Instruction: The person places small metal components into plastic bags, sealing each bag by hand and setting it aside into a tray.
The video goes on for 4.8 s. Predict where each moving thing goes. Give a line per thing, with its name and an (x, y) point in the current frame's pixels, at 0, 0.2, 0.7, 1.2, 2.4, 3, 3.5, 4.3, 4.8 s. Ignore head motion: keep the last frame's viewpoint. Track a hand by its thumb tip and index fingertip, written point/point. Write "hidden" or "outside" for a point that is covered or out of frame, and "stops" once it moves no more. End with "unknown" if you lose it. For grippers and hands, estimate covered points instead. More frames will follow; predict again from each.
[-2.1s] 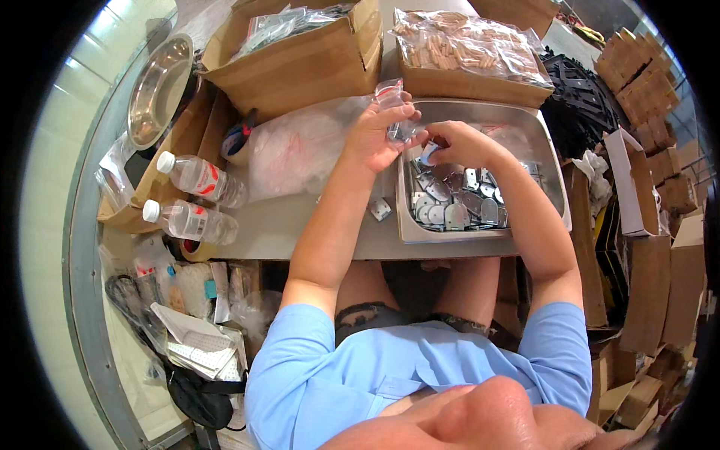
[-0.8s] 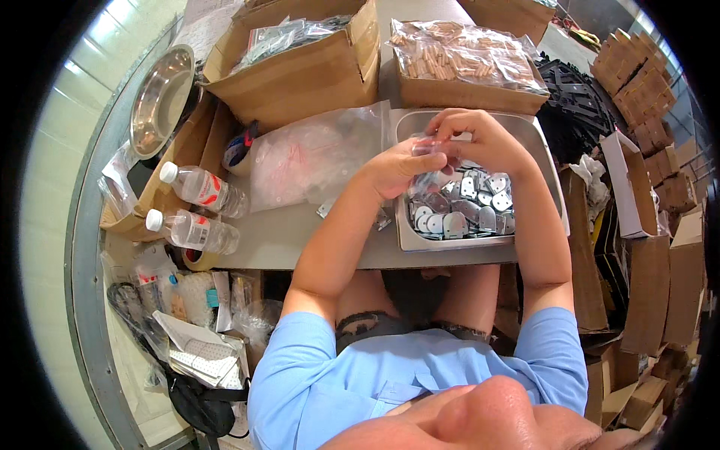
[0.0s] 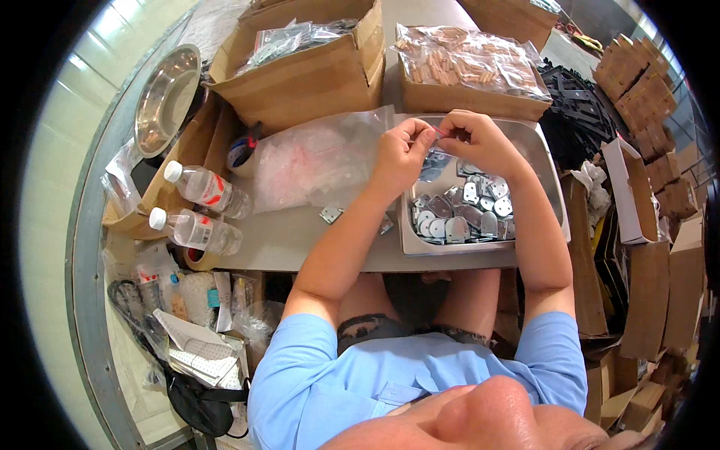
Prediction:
small clear zip bag: (433, 157) (435, 154) (430, 150) (427, 140) hidden hidden hidden hidden hidden
small clear zip bag: hidden hidden hidden hidden (497, 162) (449, 145) (439, 143) (441, 147) (398, 124)
left hand: (434, 131)/(435, 139) (433, 132)/(433, 138) (429, 129)/(427, 136) (415, 119)/(414, 127) (405, 73)/(394, 66) (446, 136)/(447, 142) (442, 127)/(440, 137) (443, 149)/(442, 115) (425, 116)/(402, 98)
right hand: (443, 146)/(447, 138) (442, 145)/(447, 138) (440, 140)/(446, 134) (447, 137)/(451, 132) (491, 153)/(487, 138) (453, 136)/(448, 126) (448, 140)/(440, 120) (445, 144)/(438, 130) (441, 202)/(425, 187)

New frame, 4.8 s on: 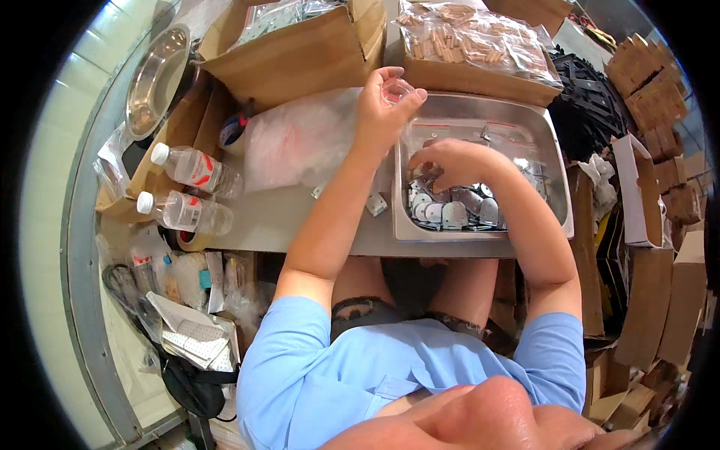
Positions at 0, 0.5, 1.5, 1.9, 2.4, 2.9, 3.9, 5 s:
small clear zip bag: (396, 101) (410, 114) (398, 127) (404, 130) (425, 144) (392, 119) (396, 125) (419, 152)
small metal brackets: hidden (428, 185) (404, 139) (406, 144) (421, 168) hidden hidden hidden
small metal brackets: hidden hidden hidden (436, 206) (430, 114) (391, 129) hidden hidden
small metal brackets: hidden hidden hidden hidden hidden hidden (424, 206) (429, 130)
left hand: (425, 94)/(402, 74) (435, 104)/(415, 77) (407, 96)/(416, 79) (416, 100)/(419, 83) (443, 144)/(454, 116) (407, 108)/(410, 77) (411, 108)/(411, 77) (435, 155)/(451, 105)
right hand: (440, 185)/(423, 168) (441, 199)/(435, 181) (445, 210)/(431, 197) (444, 215)/(433, 204) (445, 106)/(444, 98) (444, 183)/(429, 170) (437, 221)/(428, 205) (442, 141)/(432, 123)

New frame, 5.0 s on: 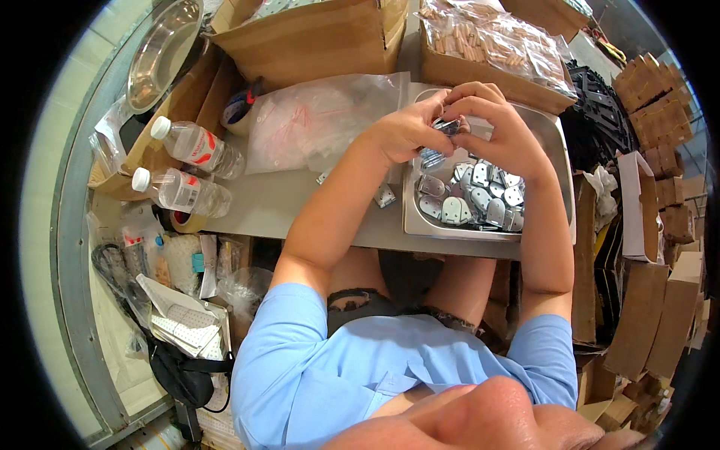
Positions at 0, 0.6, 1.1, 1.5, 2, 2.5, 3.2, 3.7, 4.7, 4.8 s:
small clear zip bag: (434, 146) (437, 139) (461, 121) (461, 118) (448, 125) (445, 110) hidden hidden hidden hidden
small clear zip bag: hidden hidden hidden hidden hidden hidden (455, 130) (458, 113) (441, 115) (441, 116)
left hand: (451, 151)/(470, 103) (463, 140)/(473, 101) (469, 138)/(475, 130) (455, 94)/(456, 95) (459, 103)/(456, 105) (441, 79)/(439, 84) (426, 15)/(420, 6) (446, 114)/(443, 112) (443, 96)/(439, 103) (443, 97)/(437, 105)
right hand: (460, 138)/(452, 119) (458, 121)/(456, 113) (468, 115)/(464, 109) (465, 110)/(467, 104) (459, 111)/(462, 105) (468, 111)/(475, 108) (451, 138)/(453, 126) (467, 118)/(466, 94) (453, 106)/(458, 91) (454, 107)/(457, 97)

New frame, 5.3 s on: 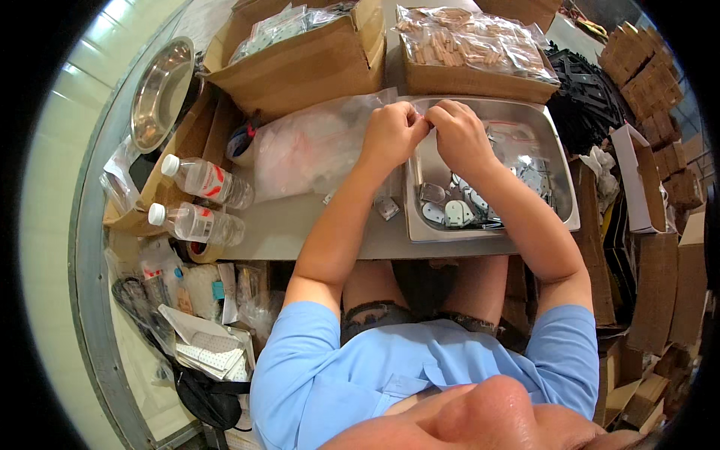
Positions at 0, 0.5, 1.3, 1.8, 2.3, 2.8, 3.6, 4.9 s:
small clear zip bag: (422, 120) (426, 122) (405, 131) (401, 132) (398, 140) (410, 144) stops
small metal brackets: hidden hidden hidden hidden hidden (448, 138) (436, 159) (406, 141)
left hand: (428, 120)/(412, 126) (428, 124)/(421, 112) (375, 80)/(420, 88) (354, 86)/(425, 91) (361, 90)/(430, 101) (418, 124)/(440, 106) (429, 125)/(435, 106) (427, 125)/(432, 108)
right hand: (439, 128)/(431, 117) (435, 125)/(428, 115) (439, 213)/(431, 197) (451, 224)/(438, 212) (451, 219)/(438, 202) (450, 153)/(440, 137) (444, 175)/(428, 155) (464, 196)/(450, 183)

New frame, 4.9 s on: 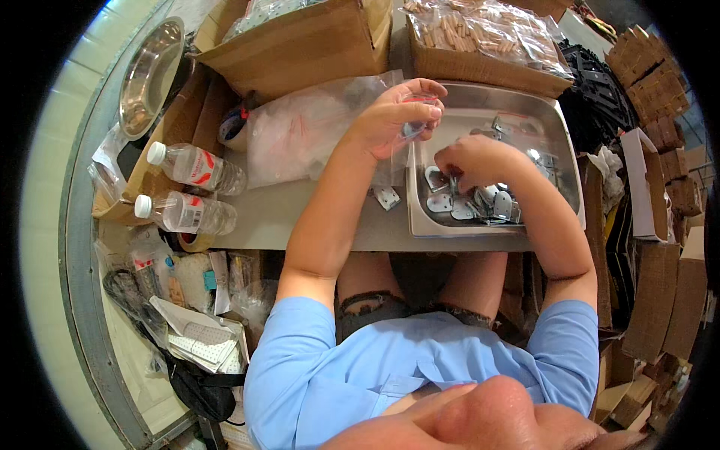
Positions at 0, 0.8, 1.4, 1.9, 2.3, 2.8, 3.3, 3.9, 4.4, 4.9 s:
small clear zip bag: (414, 128) (405, 127) (411, 129) (432, 138) (433, 144) (455, 122) (452, 126) outside hidden hidden
small clear zip bag: hidden hidden hidden hidden hidden hidden hidden (523, 132) (517, 133) (485, 95)
small metal brackets: (412, 128) (403, 144) (407, 150) hidden hidden hidden hidden hidden hidden hidden
small metal brackets: hidden hidden (439, 204) (479, 85) hidden hidden hidden hidden hidden hidden
left hand: (437, 112)/(442, 95) (423, 104)/(431, 86) (430, 109)/(437, 90) (458, 139)/(465, 112) (460, 148)/(470, 107) (443, 97)/(446, 103) (450, 101)/(445, 101) outside (471, 89)/(465, 83) (479, 126)/(480, 119)
right hand: (469, 189)/(454, 174) (442, 182)/(432, 161) (455, 218)/(439, 198) (470, 95)/(467, 77) (457, 147)/(452, 131) (465, 111)/(468, 106) (453, 116)/(461, 112) (517, 108)/(518, 102) (524, 137)/(523, 127) (499, 76)/(500, 72)

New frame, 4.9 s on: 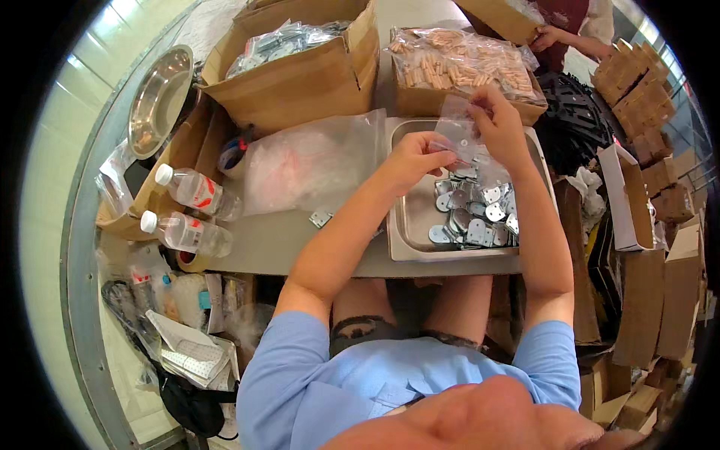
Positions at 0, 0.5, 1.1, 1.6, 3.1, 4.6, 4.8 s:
small clear zip bag: (459, 128) (454, 145) (443, 159) (436, 157) (434, 186) (433, 174) (432, 178)
small metal brackets: hidden hidden hidden hidden (456, 159) (443, 151) (440, 158)
left hand: (453, 158)/(455, 151) (441, 140)/(443, 144) (439, 158)/(432, 156) (443, 161)/(438, 135) (457, 182)/(465, 158) (442, 181)/(453, 138) (442, 180)/(453, 136)
right hand: (471, 109)/(472, 105) (452, 146)/(450, 128) (449, 146)/(440, 138) (460, 164)/(455, 157) (459, 162)/(445, 147) (445, 154)/(444, 146) (452, 163)/(450, 151)

